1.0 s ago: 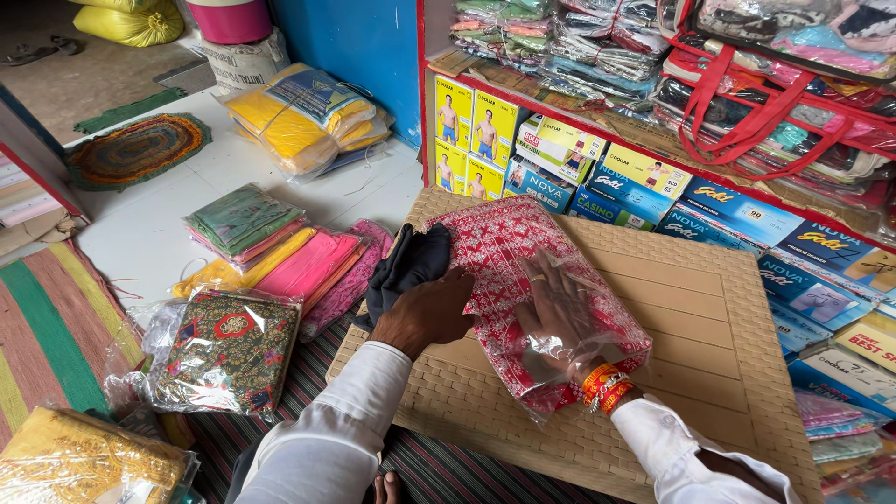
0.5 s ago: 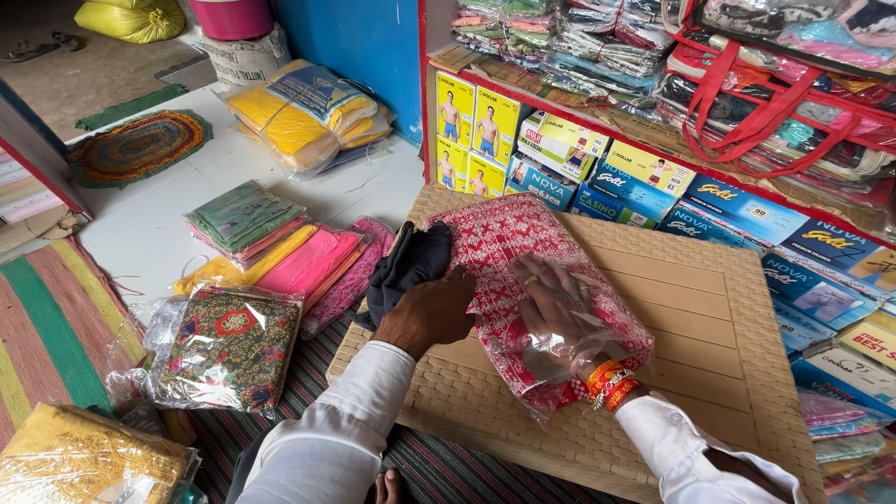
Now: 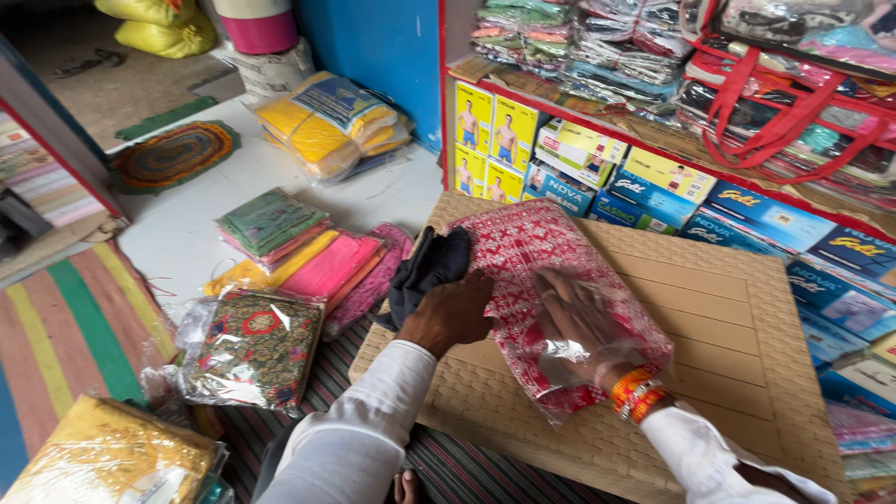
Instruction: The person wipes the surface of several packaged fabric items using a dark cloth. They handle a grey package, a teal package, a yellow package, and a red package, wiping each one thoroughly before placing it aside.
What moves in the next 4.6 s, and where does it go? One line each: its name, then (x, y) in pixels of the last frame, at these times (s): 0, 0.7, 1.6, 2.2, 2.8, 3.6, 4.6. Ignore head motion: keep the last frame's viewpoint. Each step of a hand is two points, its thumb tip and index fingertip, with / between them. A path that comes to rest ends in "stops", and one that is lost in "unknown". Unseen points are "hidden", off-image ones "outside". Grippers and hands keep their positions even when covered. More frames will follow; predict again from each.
red patterned garment in clear plastic bag: (554, 301) (559, 298) (555, 301) (555, 304) (550, 300) (534, 306) (537, 304)
dark navy cloth: (427, 270) (427, 270) (438, 272) (469, 193) (530, 275) (495, 237) (514, 261)
left hand: (498, 322)/(490, 289) (498, 320)/(491, 291) (444, 303)/(419, 258) (472, 233)/(458, 197) (540, 305)/(502, 240) (481, 261)/(473, 233) (510, 289)/(483, 225)
right hand: (541, 321)/(536, 281) (629, 446)/(587, 404) (517, 373)/(506, 337) (600, 321)/(619, 270) (607, 335)/(609, 275) (606, 316)/(622, 256) (594, 346)/(605, 286)

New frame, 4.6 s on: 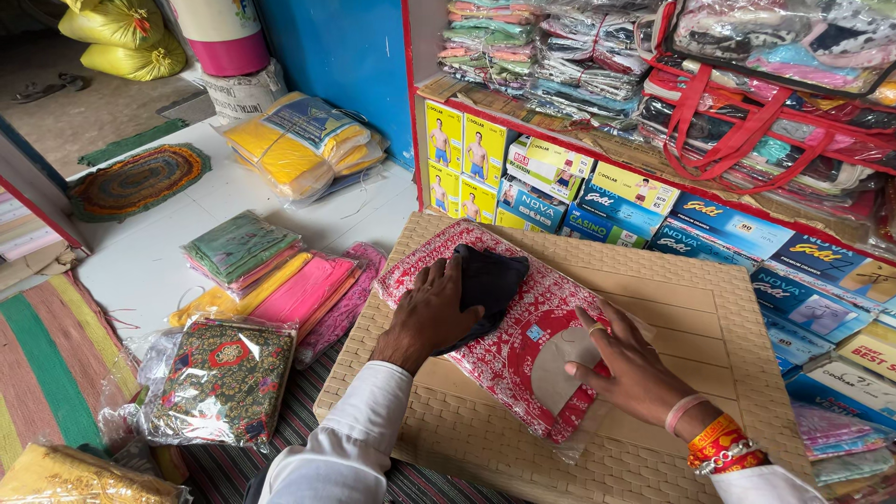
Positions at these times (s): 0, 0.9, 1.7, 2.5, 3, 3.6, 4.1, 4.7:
red patterned garment in clear plastic bag: (511, 329) (512, 328) (514, 328) (513, 327) (485, 323) (499, 323) (496, 326) (492, 320)
dark navy cloth: (486, 287) (490, 284) (492, 283) (491, 282) (533, 310) (490, 260) (515, 256) (600, 298)
left hand: (483, 315)/(454, 251) (500, 310)/(475, 269) (503, 312)/(478, 268) (503, 312)/(477, 267) (540, 341)/(541, 286) (497, 287)/(480, 243) (523, 273)/(515, 240) (593, 321)/(591, 293)
right hand: (570, 370)/(578, 308) (562, 380)/(577, 318) (552, 373)/(566, 314) (549, 372)/(564, 313) (577, 348)/(593, 305) (571, 347)/(583, 314) (570, 344)/(599, 298) (578, 358)/(608, 306)

